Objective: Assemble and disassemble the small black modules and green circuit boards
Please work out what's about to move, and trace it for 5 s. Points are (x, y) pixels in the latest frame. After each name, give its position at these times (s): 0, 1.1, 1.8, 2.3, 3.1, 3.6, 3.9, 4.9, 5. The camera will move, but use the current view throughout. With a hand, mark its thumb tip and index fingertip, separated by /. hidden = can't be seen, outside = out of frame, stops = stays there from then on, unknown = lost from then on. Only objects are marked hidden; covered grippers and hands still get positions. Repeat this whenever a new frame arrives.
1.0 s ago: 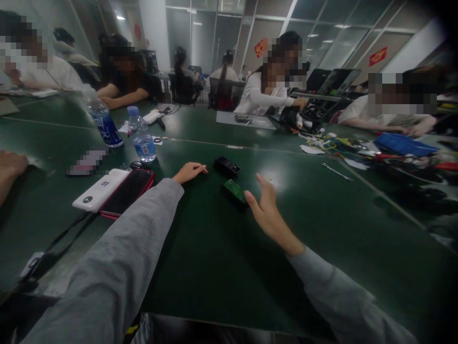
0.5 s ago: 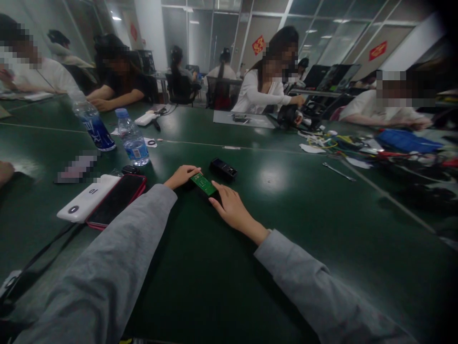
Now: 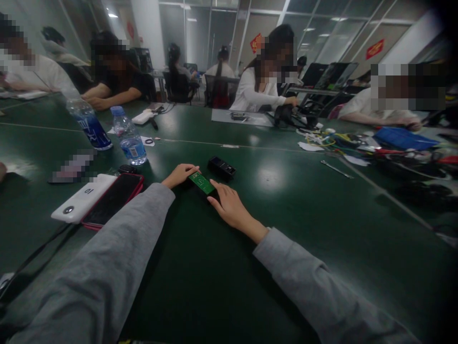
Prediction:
black module case: (200, 188) (199, 187) (199, 188) (210, 179) (205, 181) (206, 181) (210, 180) stops
right hand: (209, 198)/(211, 181) (206, 202)/(210, 180) (206, 202)/(210, 180) (217, 196)/(215, 180) (220, 197)/(208, 185) (222, 198)/(206, 185) (222, 197)/(209, 184) (216, 195)/(216, 179) (216, 195)/(216, 179)

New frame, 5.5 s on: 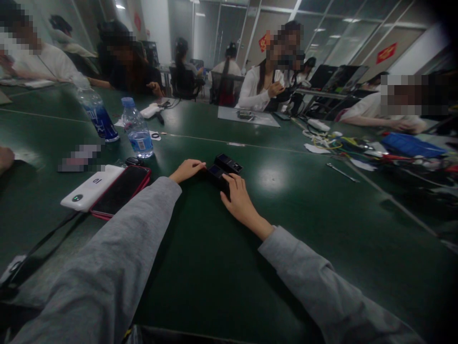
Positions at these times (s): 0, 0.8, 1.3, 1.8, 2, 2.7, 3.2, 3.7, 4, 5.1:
right hand: (224, 192)/(223, 175) (224, 192)/(223, 175) (223, 192)/(223, 175) (223, 192)/(223, 175) (223, 193)/(222, 175) (219, 195)/(216, 180) (229, 186)/(227, 173) (230, 184)/(227, 177) (221, 192)/(215, 182) (219, 193)/(214, 184)

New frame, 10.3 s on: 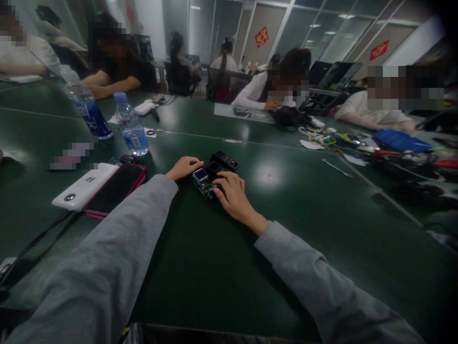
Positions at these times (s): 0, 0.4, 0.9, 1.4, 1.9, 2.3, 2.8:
black module case: (225, 160) (225, 162) (232, 165) (238, 166) (251, 166) stops
right hand: (216, 188)/(213, 183) (238, 174)/(235, 165) (242, 171)/(246, 169) (253, 166)/(256, 166) (259, 167)/(261, 167) (246, 171)/(243, 168) (238, 177)/(238, 171)

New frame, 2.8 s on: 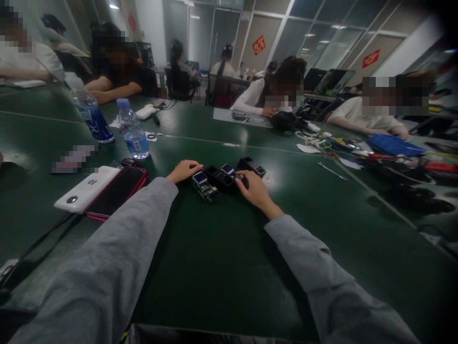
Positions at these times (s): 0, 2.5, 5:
green circuit board with screen: (233, 175) (412, 242) (412, 242)
right hand: (237, 180)/(237, 174) (318, 201)/(323, 185) unknown

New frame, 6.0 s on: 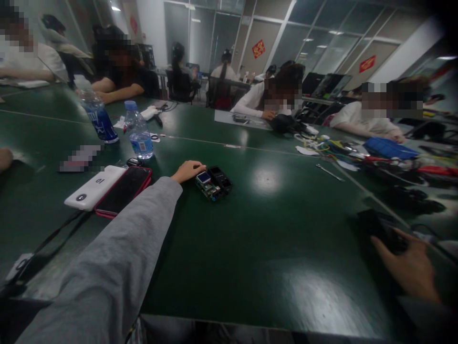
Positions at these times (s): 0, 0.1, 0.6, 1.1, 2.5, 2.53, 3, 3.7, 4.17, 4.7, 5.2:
black module case: (382, 231) (358, 222) (223, 171) stops
right hand: (372, 237)/(396, 227) (350, 228)/(373, 219) (231, 187)/(230, 169) (228, 187)/(226, 169) stops

